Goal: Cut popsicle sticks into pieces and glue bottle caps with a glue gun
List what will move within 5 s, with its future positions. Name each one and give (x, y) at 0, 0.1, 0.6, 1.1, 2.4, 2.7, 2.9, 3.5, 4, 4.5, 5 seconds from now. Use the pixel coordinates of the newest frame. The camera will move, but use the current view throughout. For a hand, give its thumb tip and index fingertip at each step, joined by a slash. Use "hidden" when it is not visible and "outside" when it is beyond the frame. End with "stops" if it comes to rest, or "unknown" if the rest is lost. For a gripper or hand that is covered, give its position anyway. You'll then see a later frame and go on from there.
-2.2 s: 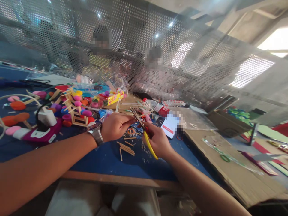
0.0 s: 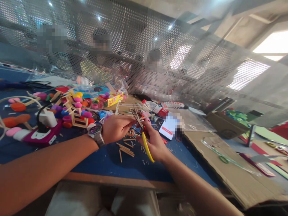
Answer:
yellow-handled scissors: (143, 131) (143, 131) (143, 131) (143, 132) (153, 117) (141, 115) (141, 114) (140, 115) stops
left hand: (135, 122)/(139, 123) (135, 122)/(138, 124) (135, 122)/(139, 123) (136, 124)/(139, 129) (127, 128)/(130, 128) (126, 129)/(129, 129) (129, 134)/(130, 134) (130, 142)/(130, 143) (129, 146)/(129, 146) (128, 147)/(127, 146) (128, 145)/(125, 145)
right hand: (137, 138)/(135, 126) (138, 138)/(135, 127) (140, 139)/(137, 131) (141, 141)/(142, 136) (143, 120)/(146, 118) (140, 121)/(139, 114) (139, 122)/(139, 113) (140, 119)/(138, 114) (141, 116)/(137, 111) (140, 117)/(135, 112) (140, 117)/(134, 112)

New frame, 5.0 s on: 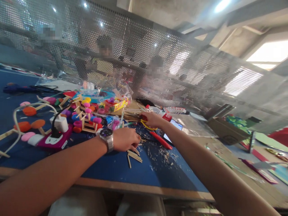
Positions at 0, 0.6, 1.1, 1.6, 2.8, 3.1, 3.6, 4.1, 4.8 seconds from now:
yellow-handled scissors: (142, 119) (148, 113) (152, 115) (151, 122) (151, 125) (152, 125) (155, 124) (153, 124) (156, 123)
short popsicle stick pieces: hidden hidden hidden (150, 159) (150, 159) (150, 159) (150, 159) (149, 161) (147, 136)
left hand: (135, 150)/(133, 150) (135, 149)/(133, 148) (146, 156)/(145, 155) (147, 158)/(146, 156) (144, 145)/(145, 147) (145, 142)/(139, 139) (147, 146)/(142, 137) (148, 159)/(146, 159) (144, 135)/(142, 137)
right hand: (145, 122)/(139, 117) (148, 116)/(145, 112) (153, 119)/(148, 117) (146, 128)/(144, 122) (143, 130)/(143, 123) (144, 130)/(144, 122) (145, 128)/(146, 121) (144, 127)/(145, 121) (147, 125)/(147, 120)

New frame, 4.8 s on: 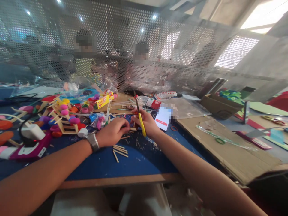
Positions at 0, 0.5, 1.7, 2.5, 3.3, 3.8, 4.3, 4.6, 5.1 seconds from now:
yellow-handled scissors: (140, 114) (136, 117) (135, 118) (136, 118) (139, 115) (138, 116) (137, 116) (136, 117) (139, 116)
short popsicle stick pieces: (132, 128) (127, 120) (128, 122) (128, 121) (129, 124) (128, 126) (127, 126) (127, 127) (128, 125)
left hand: (129, 128)/(128, 130) (123, 122)/(124, 123) (130, 133)/(131, 125) (130, 131)/(134, 123) (129, 128)/(126, 132) (129, 129)/(126, 133) stops
right hand: (129, 118)/(132, 113) (125, 124)/(129, 117) (125, 129)/(128, 117) (126, 128)/(128, 117) (126, 122)/(131, 114) (126, 123)/(131, 115) stops

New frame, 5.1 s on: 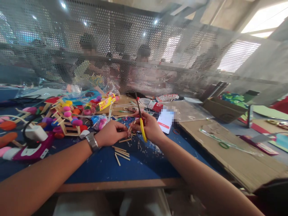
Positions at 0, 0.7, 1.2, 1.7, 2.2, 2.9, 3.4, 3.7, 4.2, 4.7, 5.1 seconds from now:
yellow-handled scissors: (141, 118) (138, 120) (141, 119) (137, 121) (136, 122) (134, 120) (138, 116) (137, 118) (133, 121) (139, 117) (136, 123)
short popsicle stick pieces: (130, 127) (129, 128) (125, 118) (124, 118) (129, 126) (128, 130) (131, 127) (131, 127) (128, 132) (127, 127) (121, 116)
left hand: (131, 134)/(128, 138) (131, 132)/(128, 136) (129, 122)/(125, 127) (129, 122)/(126, 125) (135, 134)/(130, 135) (135, 139)/(130, 137) (130, 128)/(129, 130) (135, 133)/(130, 133) (133, 141)/(130, 135) (133, 135)/(127, 132) (126, 122)/(122, 120)
right hand: (128, 128)/(132, 117) (127, 130)/(132, 119) (135, 119)/(131, 120) (128, 127)/(133, 117) (126, 129)/(130, 123) (127, 131)/(134, 120) (130, 126)/(137, 117) (128, 129)/(135, 119) (127, 132)/(133, 121) (131, 124)/(135, 115) (132, 130)/(130, 119)

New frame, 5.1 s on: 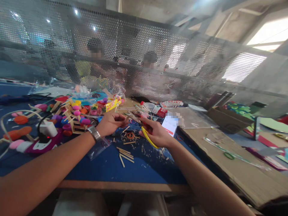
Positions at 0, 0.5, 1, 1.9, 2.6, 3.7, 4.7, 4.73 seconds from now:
yellow-handled scissors: (142, 125) (141, 126) (141, 128) (144, 133) stops
short popsicle stick pieces: (127, 118) (128, 119) (128, 120) (129, 126) stops
left hand: (132, 124)/(128, 122) (130, 126)/(129, 126) (131, 129)/(128, 129) (134, 133)/(129, 132) stops
right hand: (137, 132)/(135, 122) (139, 132)/(135, 121) (138, 135)/(134, 125) (141, 138)/(135, 137) stops

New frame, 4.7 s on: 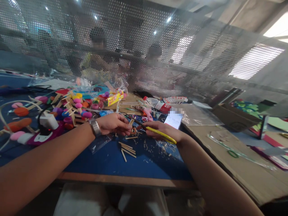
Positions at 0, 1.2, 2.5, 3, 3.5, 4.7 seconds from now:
yellow-handled scissors: (147, 128) hidden (147, 127) (145, 124) (151, 116) (150, 121)
short popsicle stick pieces: (131, 122) (132, 121) (131, 121) (132, 117) (136, 116) (140, 125)
left hand: (136, 129)/(129, 128) (136, 128)/(128, 126) (136, 126)/(130, 127) (134, 122)/(131, 123) (132, 118)/(133, 119) (143, 127)/(138, 129)

